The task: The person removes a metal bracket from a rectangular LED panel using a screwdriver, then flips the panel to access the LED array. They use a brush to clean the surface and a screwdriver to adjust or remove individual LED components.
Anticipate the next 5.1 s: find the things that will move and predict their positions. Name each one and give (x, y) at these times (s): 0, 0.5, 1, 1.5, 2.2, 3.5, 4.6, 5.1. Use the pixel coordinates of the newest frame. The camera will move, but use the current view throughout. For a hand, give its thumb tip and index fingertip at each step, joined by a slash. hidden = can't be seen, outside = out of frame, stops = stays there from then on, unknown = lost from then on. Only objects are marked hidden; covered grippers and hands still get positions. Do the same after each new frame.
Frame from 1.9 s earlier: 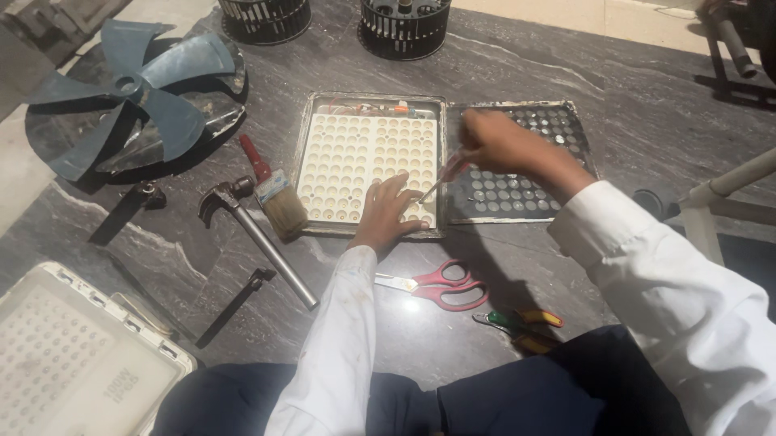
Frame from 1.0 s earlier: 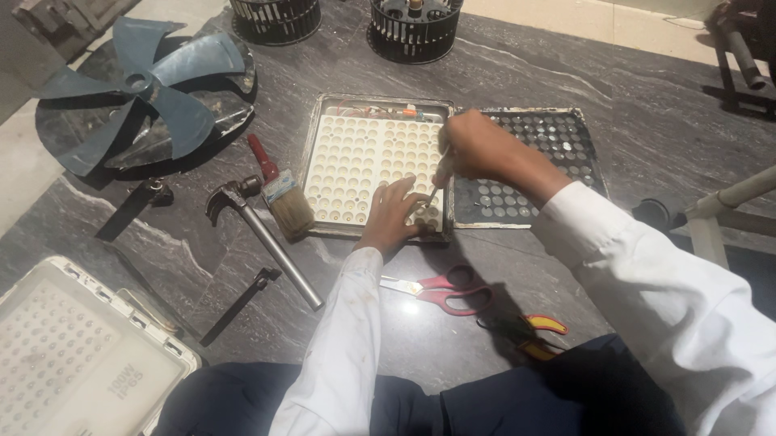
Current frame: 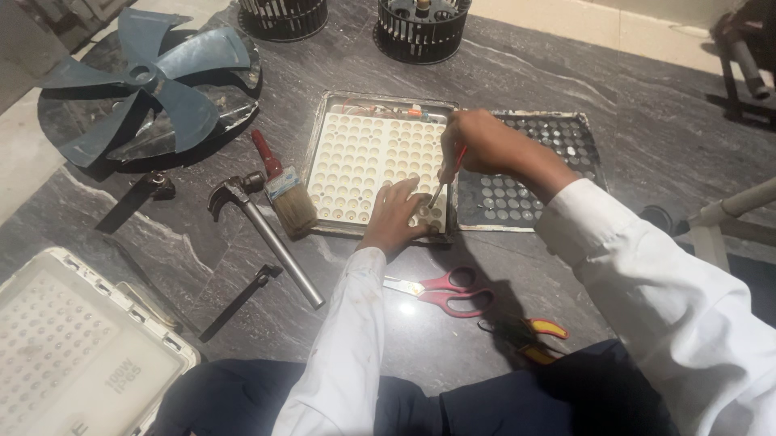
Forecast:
red-handled screwdriver: (449, 171) (447, 167) (451, 170) (450, 169) (457, 171) (512, 160) (413, 167) (406, 172)
left hand: (430, 230)/(428, 197) (429, 228)/(425, 195) (434, 232)/(425, 201) (423, 226)/(415, 211) (439, 227)/(422, 191) (467, 197)/(461, 196) (384, 209)/(396, 185) (386, 210)/(399, 194)
right hand: (457, 163)/(443, 162) (435, 173)/(437, 145) (448, 145)/(467, 170) (449, 160)/(455, 152) (466, 158)/(465, 152) (534, 141)/(533, 133) (428, 150)/(426, 144) (417, 161)/(407, 155)

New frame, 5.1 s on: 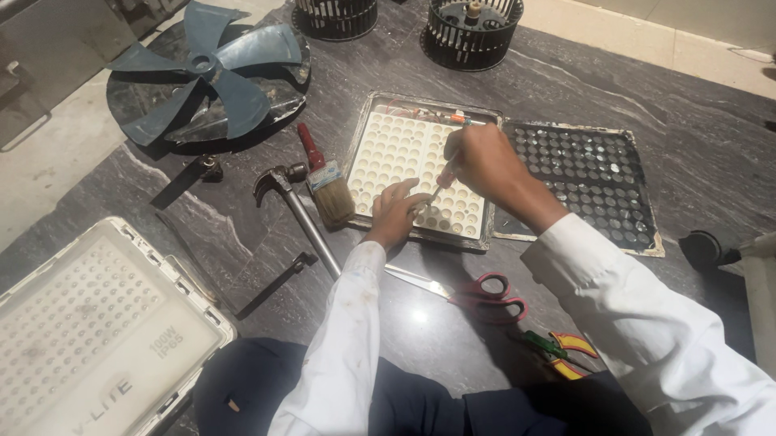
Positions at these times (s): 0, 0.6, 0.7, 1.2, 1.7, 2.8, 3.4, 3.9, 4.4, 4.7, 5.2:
left hand: (421, 211)/(435, 196) (422, 211)/(433, 191) (421, 210)/(425, 179) (425, 208)/(418, 170) (434, 230)/(409, 177) (433, 233)/(416, 187) (439, 230)/(422, 187) (439, 231)/(427, 192) (419, 220)/(420, 194) (420, 222)/(421, 197) (417, 226)/(421, 205)
right hand: (459, 164)/(450, 158) (438, 172)/(440, 148) (428, 173)/(424, 170) (438, 169)/(447, 139) (449, 145)/(467, 149) (447, 144)/(468, 126) (446, 168)/(453, 136) (441, 176)/(448, 158) (449, 154)/(448, 135) (454, 154)/(469, 153) (449, 154)/(467, 135)

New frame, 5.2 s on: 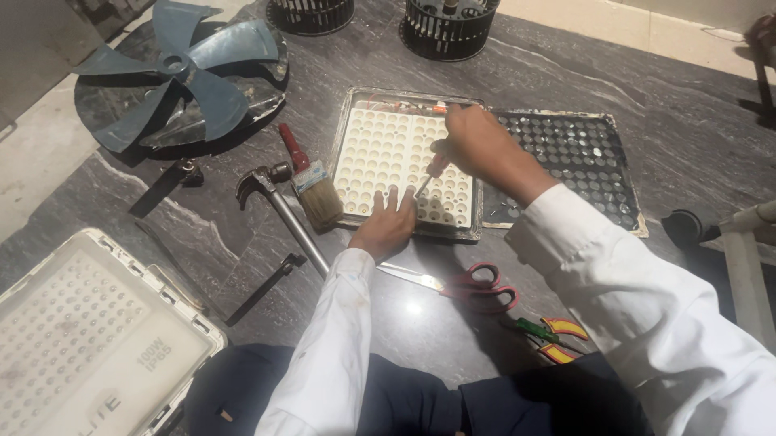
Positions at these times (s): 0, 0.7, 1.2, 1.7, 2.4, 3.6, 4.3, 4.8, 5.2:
red-handled screwdriver: (436, 165) (476, 141) (519, 130) (548, 149) (540, 168) (490, 179) (481, 181) (486, 180) (500, 172)
cream perforated LED reflector plate: (443, 173) (458, 153) (493, 147) (522, 156) (524, 171) stops
left hand: (406, 220)/(408, 198) (448, 191)/(436, 176) (474, 183)/(464, 168) (506, 198)/(504, 179) (486, 209)/(482, 189) (415, 203)/(413, 190) (414, 198)/(408, 184) (414, 200)/(404, 185) (434, 198)/(439, 192)
right hand: (434, 146)/(451, 126) (496, 115)/(497, 111) (545, 102)/(551, 94) (550, 146)/(569, 123) (537, 169)/(553, 149) (504, 169)/(502, 163) (489, 183)/(484, 175) (497, 171)/(491, 166) (520, 161)/(514, 160)

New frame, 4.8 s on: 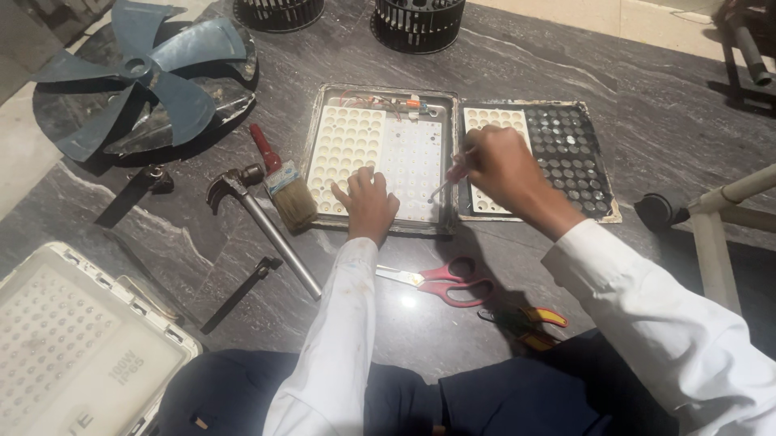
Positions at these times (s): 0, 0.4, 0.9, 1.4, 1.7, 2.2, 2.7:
red-handled screwdriver: (457, 173) (472, 164) (477, 158) (490, 147) (499, 143) (519, 144) (520, 139)
left hand: (391, 196)/(381, 182) (411, 194)/(416, 187) (442, 189)/(438, 181) (441, 183)/(438, 180) (439, 184)/(434, 181) (436, 183)/(437, 174) (467, 172)/(466, 171)
right hand: (467, 164)/(462, 159) (491, 152)/(485, 152) (491, 144)/(493, 140) (509, 126)/(507, 132) (527, 117)/(519, 118) (544, 117)/(540, 116) (538, 117)/(540, 116)

